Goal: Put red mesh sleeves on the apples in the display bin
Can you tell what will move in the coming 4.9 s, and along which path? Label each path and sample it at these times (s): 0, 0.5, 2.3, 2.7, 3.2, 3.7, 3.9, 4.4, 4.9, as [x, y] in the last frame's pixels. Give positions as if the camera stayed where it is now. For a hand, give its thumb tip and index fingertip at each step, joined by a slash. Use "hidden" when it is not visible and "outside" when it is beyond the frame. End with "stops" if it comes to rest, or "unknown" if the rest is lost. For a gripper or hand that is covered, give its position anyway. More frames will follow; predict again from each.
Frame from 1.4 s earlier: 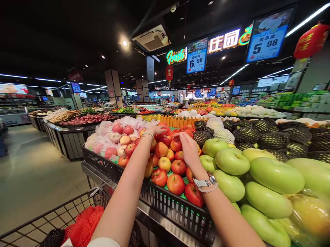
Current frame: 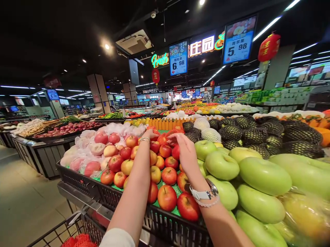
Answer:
red mesh sleeve: hidden hidden hidden hidden outside [118, 187] [124, 197] [129, 197] [117, 192]
left hand: [159, 132]/[155, 133] [151, 123]/[157, 123] unknown
right hand: [177, 135]/[168, 141] [171, 138]/[171, 128] [167, 141]/[163, 140] [161, 147]/[159, 147] [156, 153]/[156, 154] [142, 187]/[136, 193] [138, 188]/[135, 194] [134, 199]/[136, 189] [149, 159]/[152, 152]

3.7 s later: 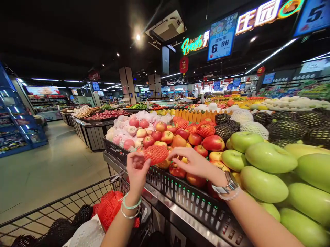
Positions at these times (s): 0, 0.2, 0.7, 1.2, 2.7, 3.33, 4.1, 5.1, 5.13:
orange-yellow apple: [178, 142] [178, 142] [178, 142] [178, 142] [163, 155] [163, 152] [162, 159] [147, 155] [149, 153]
red mesh sleeve: [155, 154] [160, 162] [163, 165] [151, 160] [160, 157] [161, 160] [161, 161] [151, 158] [149, 156]
left hand: [149, 160]/[142, 157] [153, 166]/[153, 166] [166, 168]/[165, 158] [157, 161]/[154, 151] [161, 165]/[159, 157] [153, 153]/[172, 162] [149, 156]/[164, 153] [157, 159]/[141, 142] [160, 155]/[141, 139]
right hand: [176, 159]/[170, 162] [173, 158]/[171, 162] [168, 167]/[169, 160] [178, 141]/[180, 136] [160, 150]/[158, 148] [162, 154]/[158, 145] [163, 151]/[158, 153] [153, 177]/[156, 140] [154, 171]/[160, 136]

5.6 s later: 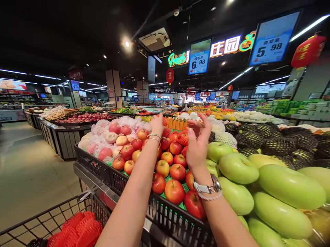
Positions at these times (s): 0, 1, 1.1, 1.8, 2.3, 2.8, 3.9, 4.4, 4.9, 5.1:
red mesh sleeve: hidden hidden hidden [82, 235] [101, 185] [131, 171] [136, 173] [137, 179] [131, 177] [128, 176]
right hand: [191, 129]/[199, 113] [177, 134]/[178, 126] [178, 134]/[179, 126] [168, 141]/[168, 134] [138, 177]/[136, 168] [135, 184]/[149, 180] [144, 164]/[140, 164] [147, 174]/[142, 164] [189, 155]/[193, 147] [185, 154]/[193, 145]

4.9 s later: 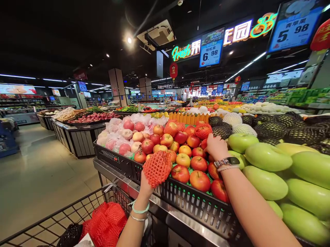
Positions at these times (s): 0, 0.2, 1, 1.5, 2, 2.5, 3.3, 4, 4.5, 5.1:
large red apple: [206, 144] [205, 144] [172, 158] [160, 159] [161, 159] [157, 161] [153, 160] [173, 152] [164, 157] [193, 116]
red mesh sleeve: [158, 168] [155, 167] [163, 168] [155, 167] [154, 166] [155, 164] [151, 164] [172, 153] [163, 161] [193, 116]
right hand: [208, 147]/[212, 139] [205, 146]/[213, 137] [168, 165]/[167, 150] [162, 167]/[168, 161] [166, 164]/[171, 164] [168, 157]/[167, 154] [168, 168]/[170, 166] [171, 148]/[171, 144] [173, 154]/[161, 145] [239, 116]/[223, 115]

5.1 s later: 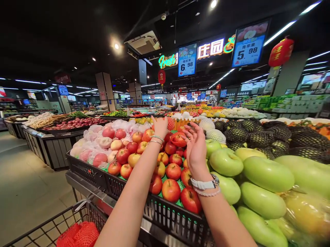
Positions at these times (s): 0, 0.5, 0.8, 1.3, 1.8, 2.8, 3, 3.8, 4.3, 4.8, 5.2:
large red apple: [169, 123] [164, 132] stops
red mesh sleeve: [170, 123] [164, 132] stops
dark red and yellow apple: [158, 146] [158, 146] [158, 146] [158, 146] [158, 146] [158, 146] [158, 148] [157, 154] [152, 156] [145, 170] [139, 186]
red mesh sleeve: hidden hidden hidden [80, 239] [123, 174] [102, 177] [97, 175] [128, 174] [126, 175] [133, 183] [136, 188]
left hand: [169, 132]/[165, 118] [168, 135]/[164, 122] [106, 172]/[108, 167] [95, 232]/[89, 233] [116, 175]/[117, 167] [113, 175]/[98, 163] [107, 171]/[96, 160] [135, 178]/[131, 162] [134, 178]/[131, 163] [142, 190]/[136, 169] [148, 194]/[144, 175]
right hand: [198, 127]/[189, 125] [186, 128]/[176, 131] [178, 133]/[173, 134] [169, 139]/[167, 140] [151, 163]/[148, 165] [150, 158]/[149, 149] [152, 156]/[144, 146] [153, 162]/[154, 145] [150, 164]/[152, 149] [139, 180]/[142, 160] [135, 191]/[135, 172]

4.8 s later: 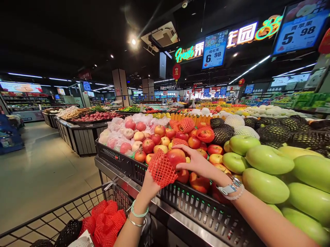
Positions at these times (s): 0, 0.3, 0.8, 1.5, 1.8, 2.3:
dark red and yellow apple: [175, 158] [170, 172] [171, 159] [166, 167] [152, 161] [155, 163]
red mesh sleeve: [162, 169] [167, 174] [169, 159] [163, 167] [149, 166] [153, 168]
left hand: [172, 176]/[164, 157] [178, 180]/[174, 163] [146, 164]/[149, 160] [169, 171]/[157, 155] [148, 162]/[142, 156] [155, 168]/[144, 158]
right hand: [172, 166]/[171, 149] [171, 175]/[164, 159] [178, 151]/[171, 150] unknown

